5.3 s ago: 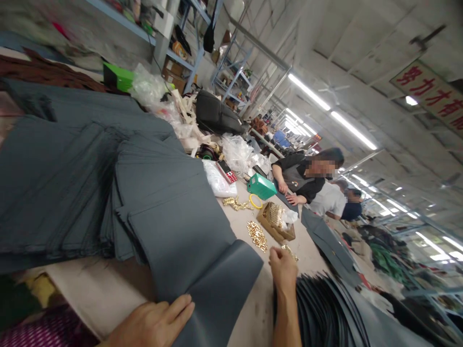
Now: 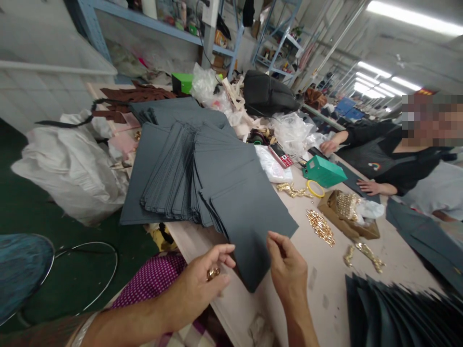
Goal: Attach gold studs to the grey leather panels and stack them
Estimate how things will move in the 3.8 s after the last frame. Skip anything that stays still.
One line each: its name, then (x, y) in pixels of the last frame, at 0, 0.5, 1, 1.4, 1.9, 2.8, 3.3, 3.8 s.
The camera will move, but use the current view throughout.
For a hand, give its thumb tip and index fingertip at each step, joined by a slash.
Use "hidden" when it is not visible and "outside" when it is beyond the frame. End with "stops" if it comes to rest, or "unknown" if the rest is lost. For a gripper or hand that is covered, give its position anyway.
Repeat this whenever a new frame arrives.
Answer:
grey leather panel: (252, 224) (244, 269) (244, 266) (246, 267) (287, 289) (282, 281) (274, 286) (271, 280)
gold stud: hidden (253, 274) (245, 269) (241, 266) hidden hidden hidden hidden
left hand: (225, 273)/(234, 251) (236, 271)/(234, 280) (236, 267)/(229, 288) (236, 268)/(239, 273) (228, 288)/(261, 269) (231, 299)/(262, 277) (240, 298)/(253, 287) (244, 300)/(253, 287)
right hand: (270, 241)/(267, 237) (254, 277)/(249, 281) (246, 266)/(244, 270) (242, 264)/(244, 270) (298, 255)/(293, 256) (347, 247)/(343, 248) (259, 269)/(256, 277) (257, 268)/(255, 275)

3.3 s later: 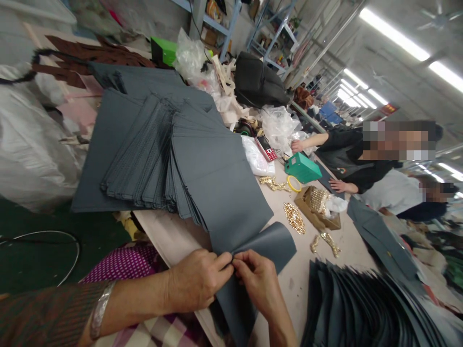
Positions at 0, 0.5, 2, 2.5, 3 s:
grey leather panel: (247, 275) (245, 270) (256, 237) outside outside
right hand: (234, 258)/(231, 266) (233, 257)/(230, 264) (238, 297)/(269, 265) unknown

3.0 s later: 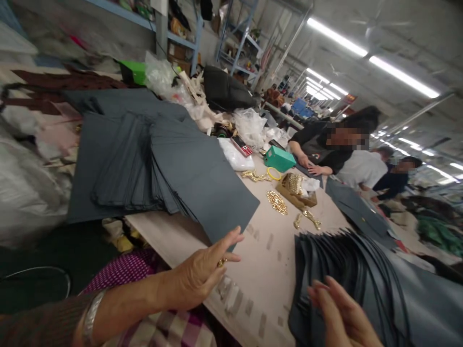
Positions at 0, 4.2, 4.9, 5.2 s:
grey leather panel: (208, 188) (203, 277) (213, 265) (229, 248)
gold stud: hidden (211, 252) (218, 238) hidden
left hand: (224, 265)/(239, 231) (197, 233)/(203, 260) (212, 225)/(215, 243) (226, 253)/(230, 227)
right hand: (314, 292)/(323, 279) (213, 250)/(211, 255) (219, 235)/(224, 241) (226, 231)/(227, 231)

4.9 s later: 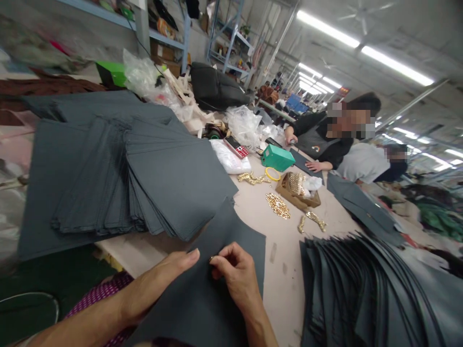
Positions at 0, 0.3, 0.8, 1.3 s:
grey leather panel: (210, 284) (229, 260) (235, 262) (233, 263)
left hand: (200, 250)/(207, 268) (220, 283)/(224, 246) (210, 292)/(219, 258) (208, 292)/(217, 261)
right hand: (212, 257)/(219, 262) (220, 249)/(222, 248) (282, 217)/(279, 216) (282, 213)/(282, 215)

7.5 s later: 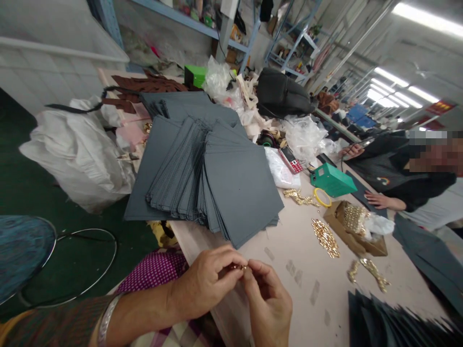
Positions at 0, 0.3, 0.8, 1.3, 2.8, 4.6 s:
grey leather panel: (242, 193) (242, 193) (230, 249) (234, 265) (255, 267) (278, 292)
left hand: (239, 271)/(248, 273) (227, 267)/(225, 258) (226, 257)/(221, 261) unknown
right hand: (247, 273)/(246, 267) (259, 216)/(256, 212) (245, 245)/(239, 251) (239, 265)/(236, 268) (252, 259)/(250, 261) (292, 267)/(283, 264)

